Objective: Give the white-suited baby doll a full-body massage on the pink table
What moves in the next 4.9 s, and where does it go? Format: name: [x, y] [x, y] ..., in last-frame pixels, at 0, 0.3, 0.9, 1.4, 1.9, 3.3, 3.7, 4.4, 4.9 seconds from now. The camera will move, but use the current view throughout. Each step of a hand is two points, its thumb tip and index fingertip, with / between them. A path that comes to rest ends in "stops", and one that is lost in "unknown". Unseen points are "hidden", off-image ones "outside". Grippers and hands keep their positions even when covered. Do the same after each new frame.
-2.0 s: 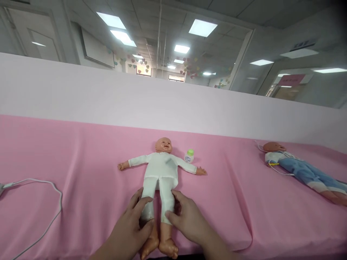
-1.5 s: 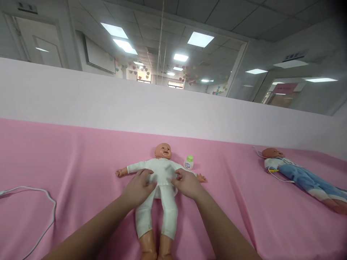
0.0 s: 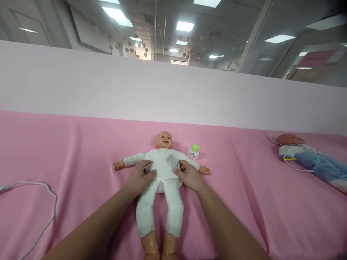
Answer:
left hand: [155, 170]/[153, 163] [154, 170]/[152, 164] [155, 165]/[153, 162] [139, 158]/[139, 158] [136, 157]/[136, 154] [162, 136]/[160, 133] [159, 137]/[160, 134] [160, 136]/[160, 134] [163, 138]/[160, 134]
right hand: [175, 169]/[175, 163] [176, 170]/[177, 166] [175, 167]/[178, 168] [191, 162]/[192, 166] [193, 161]/[195, 165] [169, 136]/[169, 135] [169, 138]/[170, 135] [170, 137]/[170, 136] [166, 138]/[170, 136]

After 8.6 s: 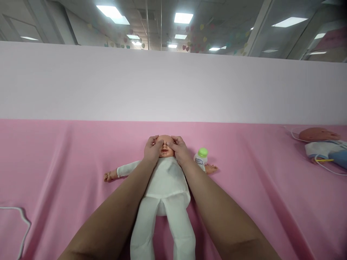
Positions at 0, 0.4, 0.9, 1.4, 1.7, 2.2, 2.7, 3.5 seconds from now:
left hand: [162, 141]/[159, 137] [159, 141]/[159, 137] [155, 141]/[156, 138] [163, 154]/[156, 141] [160, 152]/[155, 141] stops

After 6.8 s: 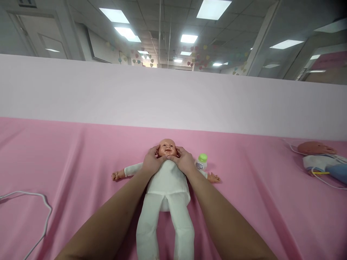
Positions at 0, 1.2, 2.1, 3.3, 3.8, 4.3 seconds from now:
left hand: [167, 155]/[159, 145] [152, 153]/[155, 151] [127, 172]/[121, 174] [197, 150]/[203, 159] [157, 148]/[165, 151] [138, 148]/[153, 150]
right hand: [168, 156]/[174, 147] [181, 159]/[179, 155] [214, 180]/[213, 176] [198, 163]/[197, 149] [151, 181]/[155, 161] [141, 198]/[147, 174]

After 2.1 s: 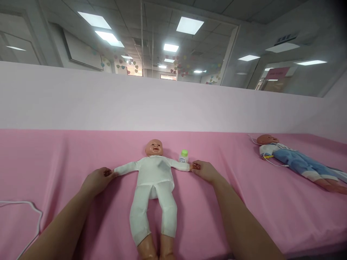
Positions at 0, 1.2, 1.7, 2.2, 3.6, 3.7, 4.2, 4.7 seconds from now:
left hand: [117, 173]/[111, 175] [179, 147]/[184, 155] [145, 148]/[152, 151] [128, 149]/[141, 151] [126, 148]/[145, 150] [127, 148]/[146, 150] [126, 148]/[144, 150] [136, 154]/[155, 156]
right hand: [193, 171]/[193, 168] [181, 158]/[180, 146] [140, 173]/[143, 158] [132, 188]/[136, 169] [134, 196]/[138, 169] [130, 199]/[133, 172] [136, 193]/[139, 167] [136, 192]/[142, 162]

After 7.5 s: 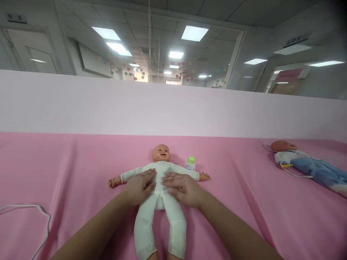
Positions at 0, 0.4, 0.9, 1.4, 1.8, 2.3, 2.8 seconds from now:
left hand: [154, 183]/[158, 172] [156, 185]/[159, 173] [167, 193]/[172, 181] [154, 173]/[153, 166] [154, 174]/[153, 165] [152, 175]/[151, 166] [166, 185]/[170, 176]
right hand: [167, 193]/[159, 185] [167, 178]/[166, 167] [176, 175]/[172, 170] [175, 180]/[171, 179] [162, 195]/[159, 174] [172, 180]/[175, 168] [171, 181]/[174, 168]

